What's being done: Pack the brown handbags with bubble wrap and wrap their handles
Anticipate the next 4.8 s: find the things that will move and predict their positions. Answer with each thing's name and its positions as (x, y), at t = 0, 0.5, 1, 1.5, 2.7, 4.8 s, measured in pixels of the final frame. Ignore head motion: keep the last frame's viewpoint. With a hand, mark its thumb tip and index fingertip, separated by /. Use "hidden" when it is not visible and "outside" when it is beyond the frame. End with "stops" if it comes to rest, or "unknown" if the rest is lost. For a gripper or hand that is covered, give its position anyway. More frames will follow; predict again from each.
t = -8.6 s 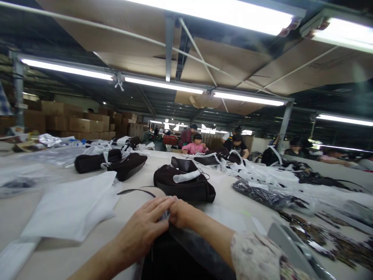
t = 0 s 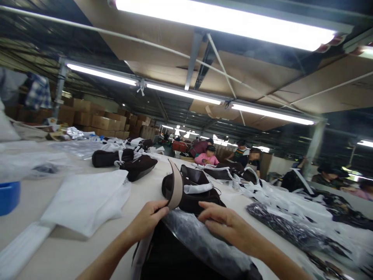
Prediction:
dark brown handbag: (189, 255) (176, 240) (171, 240) (165, 233) (176, 247) (172, 256)
clear bubble wrap: (204, 243) (194, 236) hidden hidden hidden hidden
left hand: (170, 209)/(171, 217) (149, 206)/(158, 205) (143, 205)/(140, 209) (142, 204)/(143, 195) (129, 193)/(128, 202) unknown
right hand: (203, 223)/(196, 219) (207, 205)/(205, 210) (212, 228)/(200, 214) (155, 203)/(144, 205) (273, 244)/(272, 263) (214, 274)/(203, 275)

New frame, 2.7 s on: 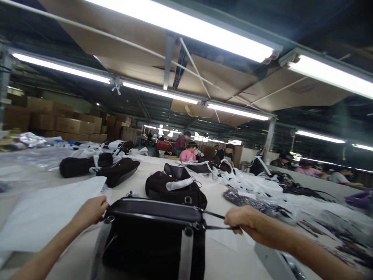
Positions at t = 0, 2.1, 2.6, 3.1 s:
dark brown handbag: (156, 240) (151, 247) (158, 251) (153, 247)
right hand: (233, 217)/(232, 232) (187, 251)/(179, 255) (202, 277)/outside (179, 145)/(179, 135)

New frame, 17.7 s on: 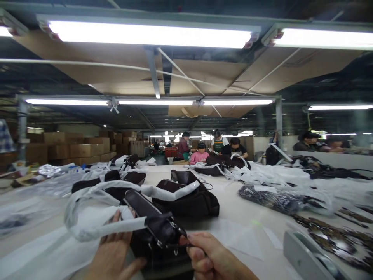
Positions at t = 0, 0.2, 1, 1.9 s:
dark brown handbag: (154, 237) (151, 244) (140, 251) (140, 247)
left hand: (134, 251)/(137, 217) (149, 219)/(148, 205) (133, 263)/(143, 253) (166, 251)/(167, 264)

